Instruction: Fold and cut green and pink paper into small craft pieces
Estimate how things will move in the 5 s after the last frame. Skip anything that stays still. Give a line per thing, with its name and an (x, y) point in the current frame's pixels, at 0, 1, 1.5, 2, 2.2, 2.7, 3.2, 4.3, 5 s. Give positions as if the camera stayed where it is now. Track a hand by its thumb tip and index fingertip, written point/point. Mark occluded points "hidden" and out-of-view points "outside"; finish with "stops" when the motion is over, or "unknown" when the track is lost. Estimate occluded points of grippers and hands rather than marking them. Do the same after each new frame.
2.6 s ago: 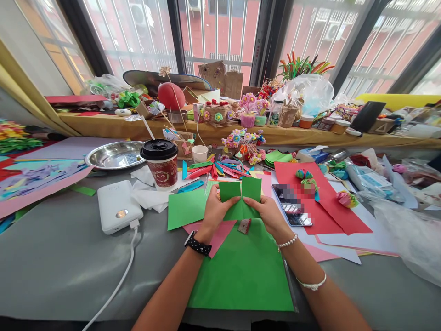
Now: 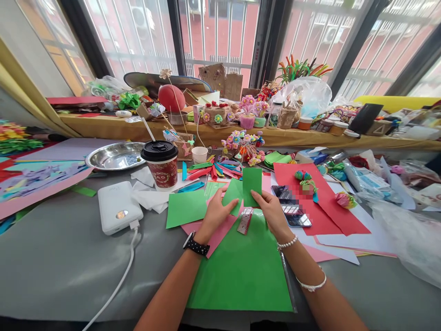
small green paper piece: (234, 194) (233, 208) stops
small green paper piece: (252, 187) (247, 197) (253, 192) (245, 209) (245, 209) (245, 209) (245, 209) (245, 209) hidden
larger green paper sheet: (186, 208) (186, 208) (186, 208) (187, 206) (190, 205) (191, 205) (198, 204) (207, 198) (241, 189)
left hand: (237, 199)/(231, 190) (241, 198)/(240, 202) (228, 194)/(226, 195) (177, 216)/(164, 214) (181, 214)/(171, 206) (187, 214)/(170, 204) (198, 212)/(176, 191) (189, 209)/(209, 194) (227, 190)/(229, 190)
right hand: (254, 193)/(249, 197) (252, 195)/(251, 196) (257, 191)/(256, 190) (251, 196)/(253, 183) (251, 197)/(252, 184) (251, 197)/(251, 186) (252, 196)/(249, 190) (231, 208)/(230, 205) (253, 193)/(249, 189)

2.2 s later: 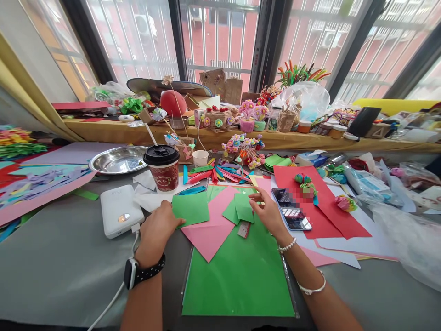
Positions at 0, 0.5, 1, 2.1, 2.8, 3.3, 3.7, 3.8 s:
larger green paper sheet: (191, 209) (192, 208) (199, 207) (208, 202) (241, 192) (235, 201) (237, 206) (241, 213)
left hand: (182, 217)/(172, 209) (188, 218)/(171, 207) (199, 215)/(178, 194) (190, 212)/(209, 198) (228, 194)/(229, 193) (229, 195)/(234, 197) (234, 200)/(235, 202) (239, 203)/(240, 206)
right hand: (251, 200)/(252, 187) (251, 200)/(251, 189) (253, 199)/(250, 193) (232, 212)/(230, 209) (253, 196)/(250, 192) (233, 218)/(231, 191) (239, 209)/(243, 185) (244, 202)/(243, 191)

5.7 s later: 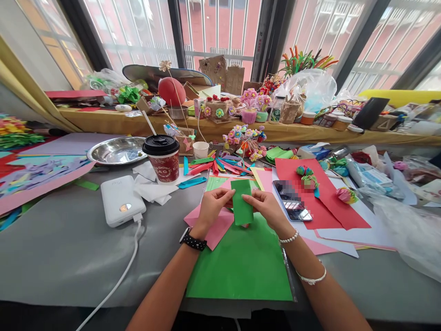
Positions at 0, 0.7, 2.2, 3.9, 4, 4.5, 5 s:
larger green paper sheet: (242, 202) (240, 195) (236, 225) (212, 192) (211, 192) (198, 188) (203, 185)
small scissors: hidden hidden hidden (241, 167) (240, 166) (244, 167) (241, 198)
left hand: (235, 192)/(236, 196) (235, 193)/(234, 197) (237, 214)/(236, 218) (204, 191)/(204, 191) (203, 191)/(203, 192) (198, 193)/(198, 185) (207, 192)/(205, 187)
right hand: (244, 197)/(246, 204) (245, 197)/(249, 201) (243, 213)/(244, 216) (245, 171)/(244, 174) (244, 171)/(243, 173) (243, 169)/(243, 168) (244, 202)/(246, 200)

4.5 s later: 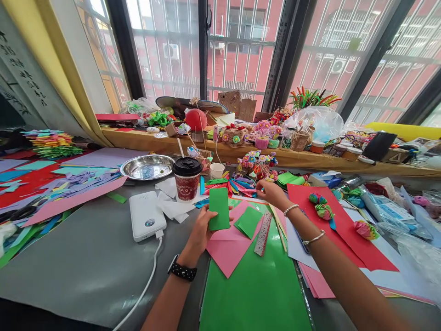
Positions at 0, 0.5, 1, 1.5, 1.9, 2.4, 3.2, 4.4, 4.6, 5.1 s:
larger green paper sheet: (219, 209) (224, 206) (251, 202) (252, 205) (252, 207) (248, 208) (243, 206) (237, 203) stops
small scissors: (259, 190) (256, 222) (268, 216) (279, 201) (281, 204) (276, 207) (270, 209) (256, 224) stops
left hand: (220, 213)/(218, 205) (228, 214)/(224, 208) (239, 207)/(245, 201) (238, 210)/(243, 207) (239, 214)/(248, 210) (239, 213)/(246, 209) (256, 212)/(257, 208) (250, 208)/(245, 204) (250, 208)/(245, 205) (250, 209)/(246, 209)
right hand: (259, 193)/(257, 191) (260, 226)/(261, 224) (264, 218)/(266, 219) (277, 203)/(276, 209) (273, 207)/(275, 215) (268, 209)/(273, 218) (262, 212)/(262, 216) (256, 225)/(248, 234) stops

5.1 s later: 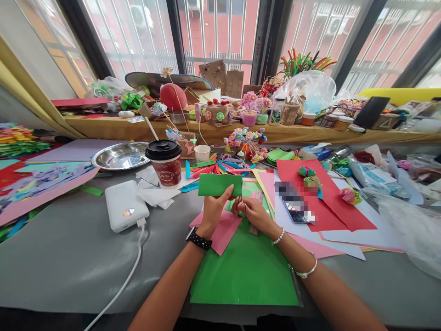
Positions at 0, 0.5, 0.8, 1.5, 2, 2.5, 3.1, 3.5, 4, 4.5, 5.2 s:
larger green paper sheet: (220, 185) (220, 185) (221, 185) (222, 186) (222, 187) (223, 187) (222, 187) (223, 188) (217, 186) (225, 187) (227, 193)
small scissors: (239, 203) (238, 203) (239, 203) (239, 203) (240, 202) (240, 202) (240, 202) (241, 201) (243, 197) (256, 185) (264, 182)
right hand: (239, 204)/(233, 213) (240, 202)/(233, 213) (240, 202)/(233, 213) (241, 201)/(234, 214) (241, 202)/(235, 213) (242, 201)/(237, 213) (242, 201)/(238, 212) (241, 200)/(239, 212) (243, 198)/(237, 212) (247, 191)/(244, 195) (252, 186)/(250, 189)

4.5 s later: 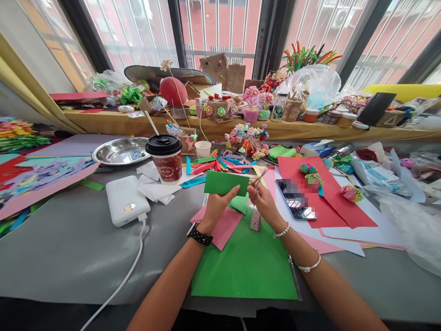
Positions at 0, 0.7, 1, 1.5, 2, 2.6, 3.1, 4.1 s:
larger green paper sheet: (226, 183) (228, 189) (234, 197) (236, 195) (229, 192) stops
small scissors: (257, 181) (265, 179) (262, 182) (262, 182) (248, 193) (242, 203) stops
left hand: (239, 188)/(236, 185) (233, 186)/(236, 180) (237, 190)/(241, 181) (228, 180)/(234, 177) (233, 185)/(232, 185) stops
right hand: (248, 187)/(245, 192) (253, 183)/(251, 185) (252, 184)/(250, 190) (249, 188)/(252, 190) (245, 192)/(243, 205) (237, 207)/(240, 216) (236, 207)/(246, 214) (239, 206)/(250, 215)

